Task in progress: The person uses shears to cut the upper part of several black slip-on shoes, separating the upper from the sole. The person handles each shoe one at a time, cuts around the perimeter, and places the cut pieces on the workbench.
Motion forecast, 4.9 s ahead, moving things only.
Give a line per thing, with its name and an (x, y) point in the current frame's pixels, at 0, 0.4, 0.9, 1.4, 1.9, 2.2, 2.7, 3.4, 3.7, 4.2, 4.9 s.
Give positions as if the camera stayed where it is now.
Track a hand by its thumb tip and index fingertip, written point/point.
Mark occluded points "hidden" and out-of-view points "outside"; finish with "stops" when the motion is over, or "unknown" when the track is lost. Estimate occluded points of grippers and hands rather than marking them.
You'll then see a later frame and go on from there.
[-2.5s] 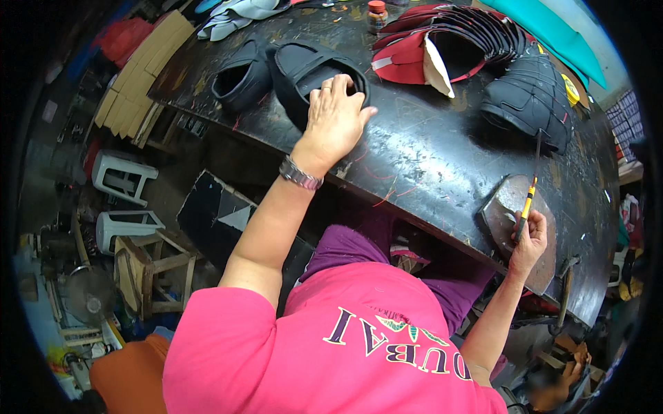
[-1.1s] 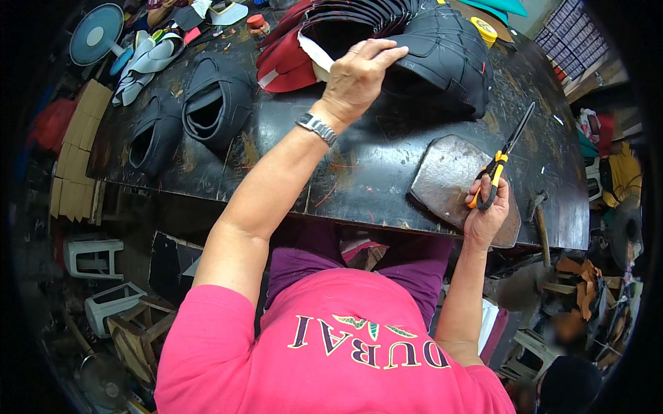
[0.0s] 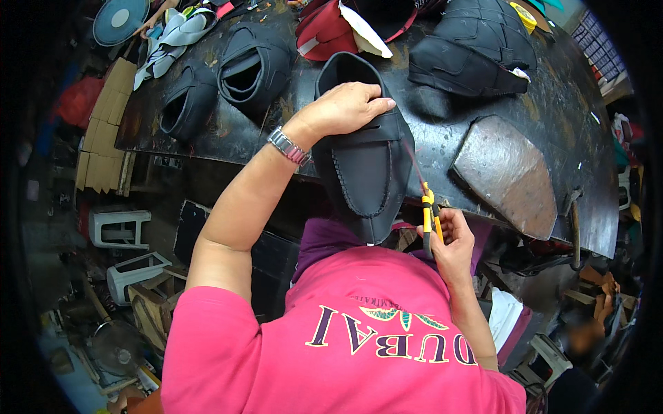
yellow and black shears: (427, 197) (426, 196) (433, 203) (430, 200) (425, 201) (426, 200) (469, 191) (422, 218) (413, 219) (407, 212) (420, 218)
black shoe upper with red and white lining: (365, 153) (367, 169) (358, 176) (355, 178) (355, 178) (355, 179) (399, 157) (382, 151) (382, 148) (378, 146) (392, 145)
left hand: (394, 105)/(373, 110) (383, 117)/(364, 131) (380, 128)/(357, 139) (379, 127)/(358, 141) (381, 128)/(361, 143) (379, 124)/(358, 141) (424, 116)/(420, 83) (358, 171)/(347, 151) (357, 165)/(350, 159) (355, 178)/(350, 174) (363, 178)/(362, 137)
right hand: (421, 227)/(435, 218) (423, 234)/(438, 222) (436, 243)/(450, 229) (431, 239)/(445, 222) (426, 242)/(436, 229) (429, 236)/(437, 225) (458, 223)/(464, 218) (452, 249)/(429, 249) (439, 240)/(428, 248) (426, 232)/(426, 235) (445, 246)/(422, 245)

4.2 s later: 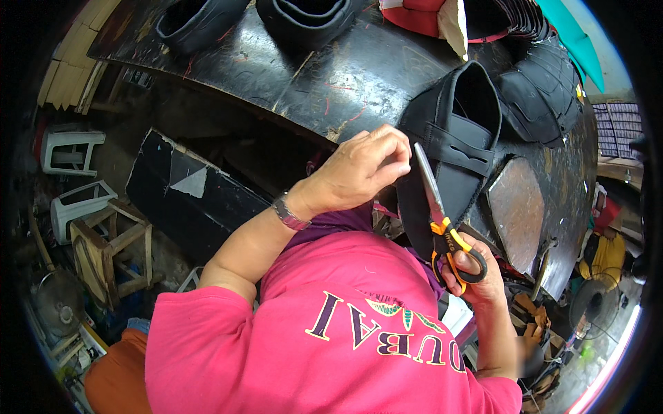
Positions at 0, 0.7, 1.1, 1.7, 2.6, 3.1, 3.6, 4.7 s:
yellow and black shears: (441, 224) (448, 231) (466, 237) (454, 236) (448, 225) (461, 228) (465, 210) (515, 186)
black shoe upper with red and white lining: (452, 155) (458, 158) (454, 163) (446, 161) (450, 167) (461, 170) (492, 197) (422, 131)
left hand: (402, 172)/(398, 165) (400, 169)/(423, 131) (393, 162)/(401, 152) (466, 146)/(477, 117) (475, 121)/(475, 117) (483, 120)/(466, 120) (478, 136)/(480, 126) (371, 112)/(367, 94)
right hand: (462, 254)/(448, 250) (476, 271)/(438, 256) (489, 280)/(453, 267) (471, 275)/(447, 260) (454, 260)/(443, 250) (470, 273)/(450, 249) (479, 260)/(455, 231) (513, 215)/(518, 214)

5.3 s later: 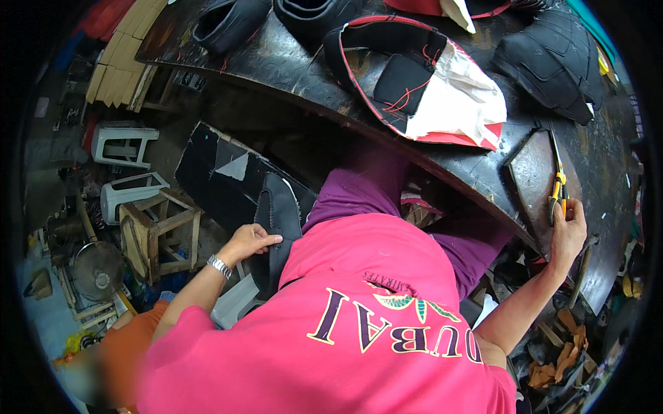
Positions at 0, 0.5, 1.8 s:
black slip-on shoe upper: (278, 228) (277, 227) (423, 6)
left hand: (279, 239)/(265, 241) (270, 248)/(261, 219) (289, 227)/(283, 221)
right hand: (558, 205)/(564, 205) (569, 200)/(594, 192) (470, 314)/(474, 315)

